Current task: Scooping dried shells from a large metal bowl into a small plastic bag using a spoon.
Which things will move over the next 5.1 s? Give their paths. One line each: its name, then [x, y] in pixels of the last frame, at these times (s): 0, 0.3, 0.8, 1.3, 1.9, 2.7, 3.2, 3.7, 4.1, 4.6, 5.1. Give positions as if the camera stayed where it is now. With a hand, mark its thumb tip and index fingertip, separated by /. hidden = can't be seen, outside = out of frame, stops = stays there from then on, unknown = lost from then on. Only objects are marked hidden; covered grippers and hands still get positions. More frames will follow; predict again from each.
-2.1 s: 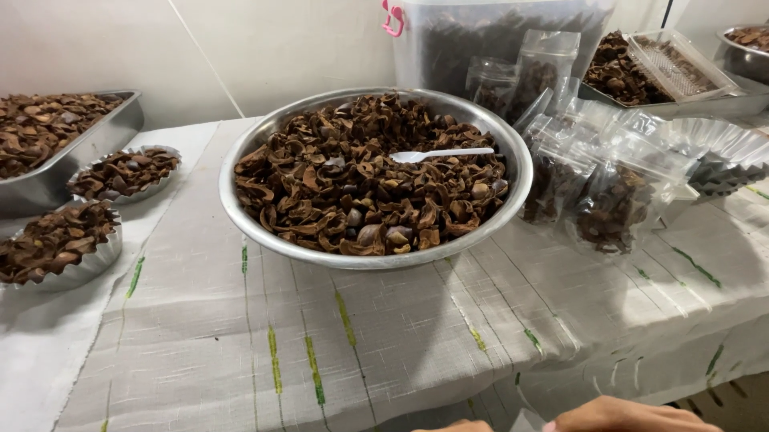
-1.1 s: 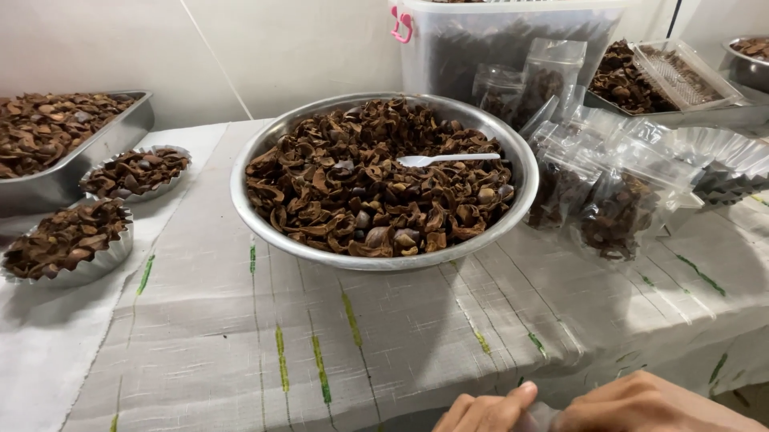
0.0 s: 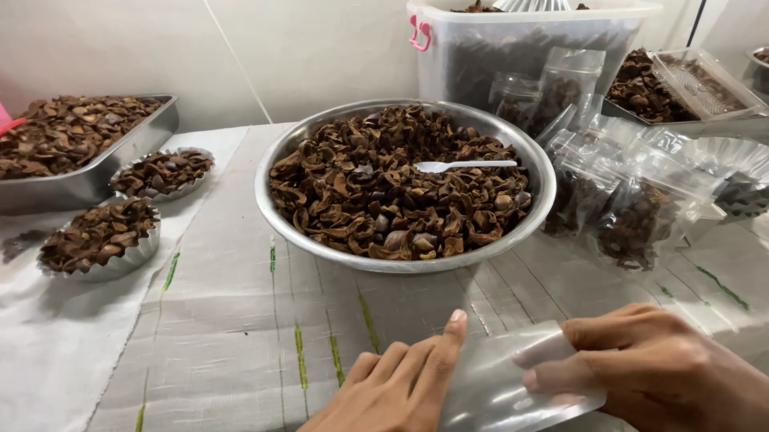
small clear plastic bag: [514, 382] [519, 339] [396, 142] [399, 140] [400, 149] [401, 150] [400, 153] [391, 146] [394, 148] stops
white plastic spoon: [464, 164] [464, 164] [451, 163] [457, 159] [477, 118] [446, 129] [445, 135] [456, 145] [444, 152] [477, 124] [462, 134]
left hand: outside/[461, 309] [544, 407]/[501, 266] [429, 170]/[393, 112] [424, 172]/[395, 117] [419, 185]/[388, 121] [429, 184]/[398, 125] [431, 179]/[397, 125] [421, 176]/[393, 130] [428, 179]/[389, 123] [430, 179]/[387, 124] [430, 186]/[389, 120]
right hand: [568, 423]/[525, 394] [547, 370]/[514, 346] [463, 164]/[460, 176] [462, 160]/[457, 165] [479, 123]/[472, 127] [436, 140]/[431, 139] [439, 141]/[435, 137] [462, 148]/[456, 148] [443, 149]/[438, 151] [468, 127]/[462, 131] [461, 140]/[455, 141]

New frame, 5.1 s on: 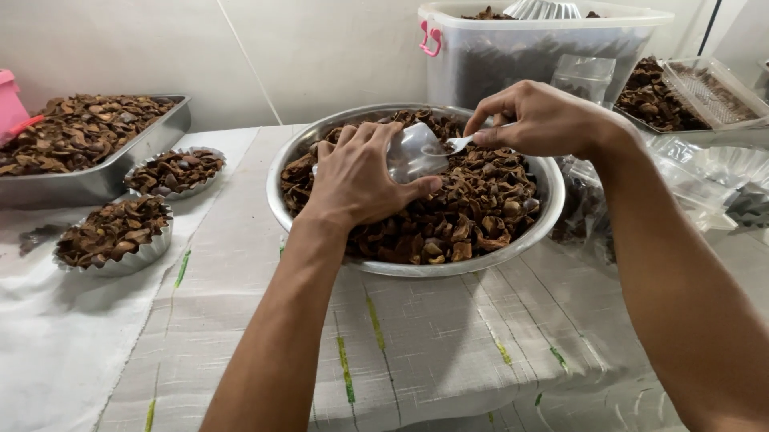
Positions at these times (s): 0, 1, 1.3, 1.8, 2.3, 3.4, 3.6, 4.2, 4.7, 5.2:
white plastic spoon: [473, 138] [465, 158] [468, 153] [480, 123] [501, 139] [456, 132] [473, 110] [474, 147] [470, 145] [483, 125]
left hand: [440, 188]/[400, 123] [427, 177]/[391, 120] stops
right hand: [472, 144]/[465, 144] [464, 158]/[464, 163] [465, 153]/[460, 157] [476, 129]/[472, 132] [504, 140]/[502, 141] [458, 139]/[452, 134] [472, 120]/[468, 108] [475, 152]/[472, 152] [467, 147]/[461, 148] [481, 132]/[475, 134]

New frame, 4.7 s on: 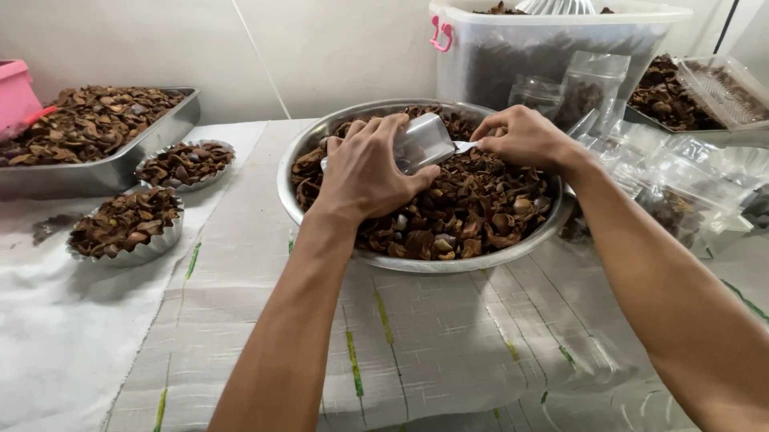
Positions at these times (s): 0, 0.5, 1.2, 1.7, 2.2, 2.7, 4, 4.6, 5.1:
small clear plastic bag: [416, 144] [416, 144] [414, 127] [414, 132] [414, 133] [416, 137] [414, 137] [415, 137] [421, 111]
white plastic spoon: [481, 143] [496, 123] [469, 102] [457, 114] [508, 151] [493, 149] [480, 162] [473, 159] [467, 154]
left hand: [439, 174]/[405, 120] [441, 178]/[405, 117] [441, 155]/[402, 97] [443, 160]/[407, 101] [441, 160]/[406, 104] [441, 162]/[408, 108] [438, 165]/[408, 110] [438, 165]/[409, 112] [442, 140]/[412, 94]
right hand: [478, 145]/[471, 146] [494, 130]/[487, 132] [470, 110]/[465, 102] [459, 125]/[450, 111] [503, 149]/[499, 149] [490, 156]/[484, 157] [478, 171]/[486, 171] [461, 164]/[462, 164] [461, 158]/[459, 153]

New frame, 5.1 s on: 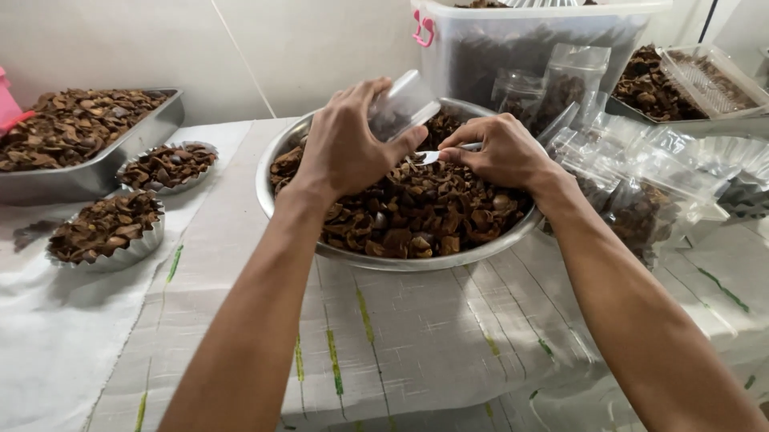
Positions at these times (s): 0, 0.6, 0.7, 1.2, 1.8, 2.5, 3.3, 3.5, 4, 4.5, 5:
small clear plastic bag: [396, 109] [392, 136] [390, 134] [390, 137] [396, 137] [368, 99] [395, 128] [393, 130] [393, 136] [378, 105] [365, 89]
white plastic spoon: [447, 151] [464, 127] [465, 121] [457, 123] [440, 120] [453, 146] [459, 129] [464, 122] [452, 120] [468, 110] [447, 149]
left hand: [418, 138]/[389, 93] [409, 161]/[380, 116] [408, 161]/[379, 117] [407, 159]/[377, 116] [410, 157]/[380, 117] [399, 112]/[349, 69] [405, 160]/[385, 107] [400, 162]/[380, 110] [399, 163]/[376, 121] [394, 126]/[364, 83] [386, 106]/[354, 67]
right hand: [441, 155]/[439, 150] [459, 126]/[457, 122] [462, 121]/[460, 115] [454, 123]/[454, 117] [446, 124]/[443, 120] [454, 149]/[451, 146] [461, 130]/[458, 131] [465, 121]/[463, 122] [452, 119]/[448, 118] [470, 116]/[471, 107] [442, 158]/[439, 152]

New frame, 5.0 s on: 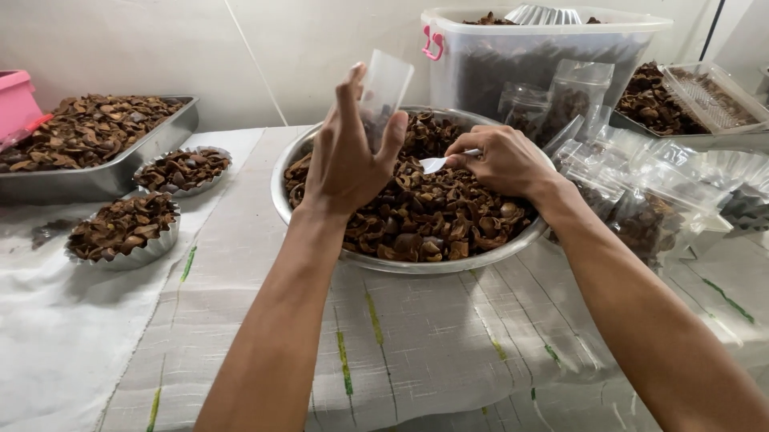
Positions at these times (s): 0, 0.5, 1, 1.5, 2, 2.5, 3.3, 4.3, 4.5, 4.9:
small clear plastic bag: [381, 98] [401, 129] [402, 138] [407, 145] [401, 139] [403, 142] [399, 136] [403, 141] [400, 136] [401, 143]
white plastic spoon: [455, 157] [454, 141] [472, 122] [459, 127] [471, 157] [470, 155] [460, 165] [462, 163] [460, 160] [468, 148]
left hand: [401, 115]/[371, 78] [411, 156]/[388, 104] [406, 166]/[389, 122] [414, 169]/[391, 120] [412, 162]/[390, 121] [411, 163]/[390, 122] [406, 154]/[390, 103] [411, 169]/[390, 129] [414, 163]/[388, 125] [410, 171]/[387, 121]
right hand: [450, 166]/[447, 160] [456, 142]/[452, 140] [473, 124]/[470, 123] [462, 130]/[460, 124] [469, 155]/[475, 155] [465, 149]/[469, 152] [446, 165]/[445, 168] [450, 166]/[450, 163] [452, 161]/[451, 161] [462, 147]/[461, 152]

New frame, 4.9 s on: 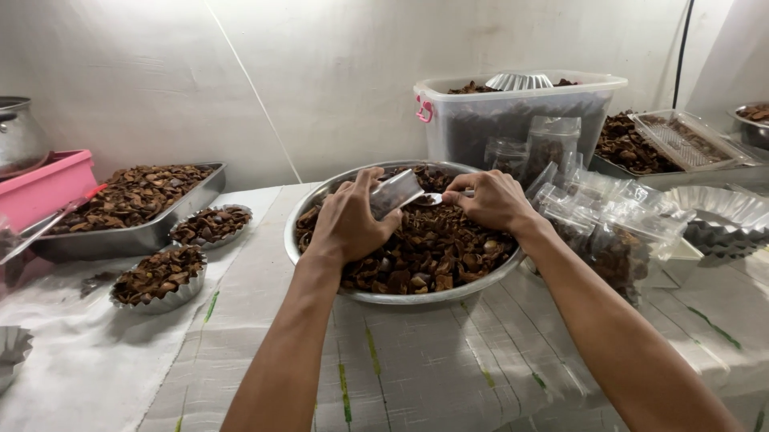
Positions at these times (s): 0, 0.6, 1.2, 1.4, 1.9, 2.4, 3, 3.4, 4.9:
small clear plastic bag: [392, 194] [390, 196] [390, 190] [380, 170] [373, 163] [383, 166] [393, 170] [398, 168] [378, 177]
white plastic spoon: [452, 196] [454, 187] [448, 163] [459, 167] [454, 191] [445, 208] [447, 194] [450, 188] [436, 209]
left hand: [400, 217]/[380, 177] [395, 218]/[377, 181] [398, 209]/[381, 173] [390, 191]/[372, 157] [385, 186]/[348, 139] [395, 191]/[373, 151] [396, 194]/[383, 148] [395, 198]/[390, 145] [381, 202]/[370, 165]
right hand: [446, 195]/[446, 199] [449, 184]/[451, 187] [448, 170]/[450, 164] [458, 171]/[461, 167] [452, 193]/[454, 191] [439, 209]/[442, 211] [443, 192]/[444, 192] [446, 187]/[444, 184] [432, 201]/[432, 204]

